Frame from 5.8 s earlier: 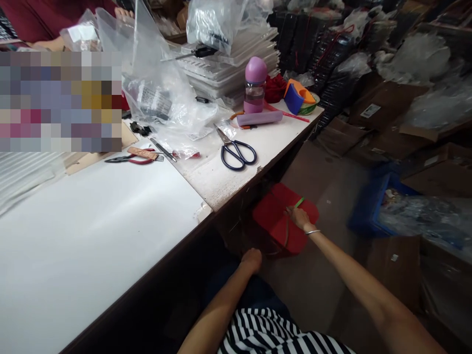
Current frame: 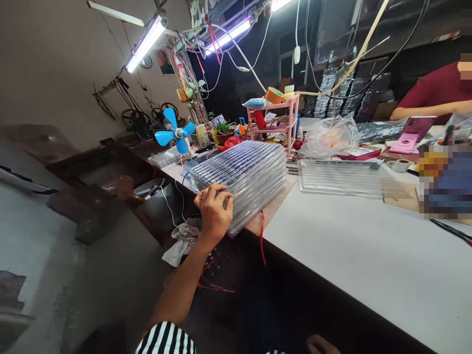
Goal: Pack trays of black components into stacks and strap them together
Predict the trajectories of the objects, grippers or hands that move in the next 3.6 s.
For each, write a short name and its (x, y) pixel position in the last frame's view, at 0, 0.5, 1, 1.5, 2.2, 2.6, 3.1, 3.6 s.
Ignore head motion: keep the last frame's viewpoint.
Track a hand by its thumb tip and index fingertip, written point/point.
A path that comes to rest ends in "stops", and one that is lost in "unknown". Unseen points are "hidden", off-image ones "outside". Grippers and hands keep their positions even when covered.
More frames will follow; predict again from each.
left hand: (231, 197)/(232, 199) (231, 196)/(234, 198) (217, 209)/(220, 213) (219, 203)/(225, 208) (221, 203)/(224, 212) (225, 203)/(229, 212) stops

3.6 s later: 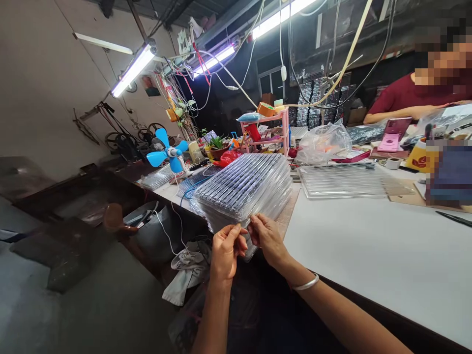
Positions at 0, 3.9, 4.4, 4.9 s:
clear tray of black components: (243, 183) (243, 183) (238, 185) (212, 206)
clear ribbed plastic tray lid: (243, 181) (243, 181) (238, 183) (212, 203)
left hand: (242, 224)/(247, 233) (209, 213)/(215, 214) (207, 208)/(203, 225) (176, 232)/(178, 223)

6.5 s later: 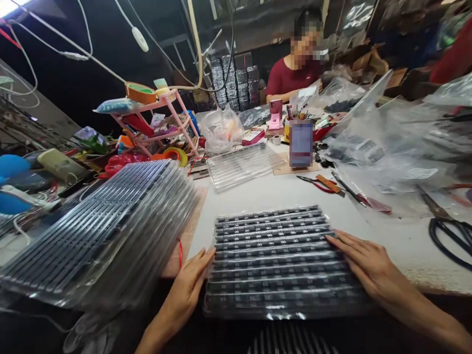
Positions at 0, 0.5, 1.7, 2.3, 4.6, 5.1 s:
clear tray of black components: (277, 262) (282, 296) (269, 229) (272, 232) (274, 229) (272, 226)
clear ribbed plastic tray lid: (277, 259) (281, 293) (268, 226) (272, 229) hidden (373, 157)
left hand: (203, 270)/(214, 250) (203, 272)/(210, 251) (214, 237)/(213, 223) (212, 239)/(212, 225) (254, 248)/(253, 252) (276, 264)/(264, 229)
right hand: (348, 260)/(328, 239) (367, 276)/(345, 254) (307, 220)/(295, 206) (256, 215)/(259, 198) unknown

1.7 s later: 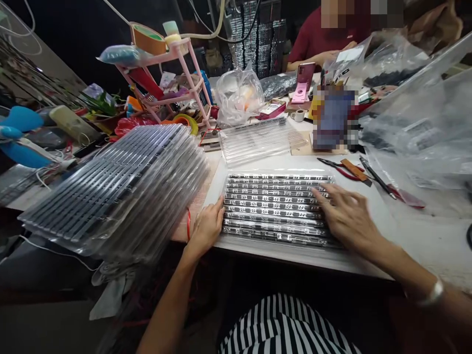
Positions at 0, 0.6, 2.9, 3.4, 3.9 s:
clear ribbed plastic tray lid: (279, 206) (281, 210) hidden (423, 142) (410, 151)
left hand: (222, 209)/(222, 196) (220, 211)/(221, 198) (263, 225)/(261, 228) (285, 242)/(276, 208) (333, 217)/(338, 220)
right hand: (325, 205)/(313, 189) (269, 194)/(272, 177) unknown

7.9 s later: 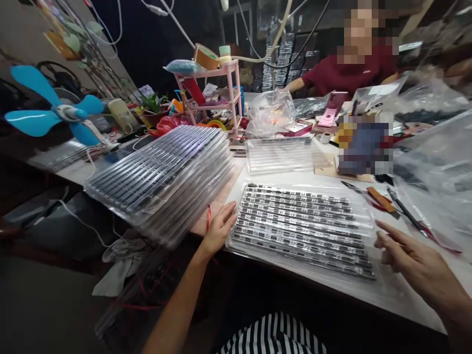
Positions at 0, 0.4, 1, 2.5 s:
clear tray of black components: (299, 227) (301, 227) (285, 228) (310, 192)
clear ribbed plastic tray lid: (304, 226) (308, 223) (293, 222) (327, 180)
left hand: (238, 214)/(238, 202) (239, 208)/(240, 197) (243, 217)/(245, 199) (243, 175)/(241, 175)
right hand: (375, 234)/(373, 221) (373, 224)/(365, 216) (365, 232)/(349, 216) (429, 215)/(417, 214)

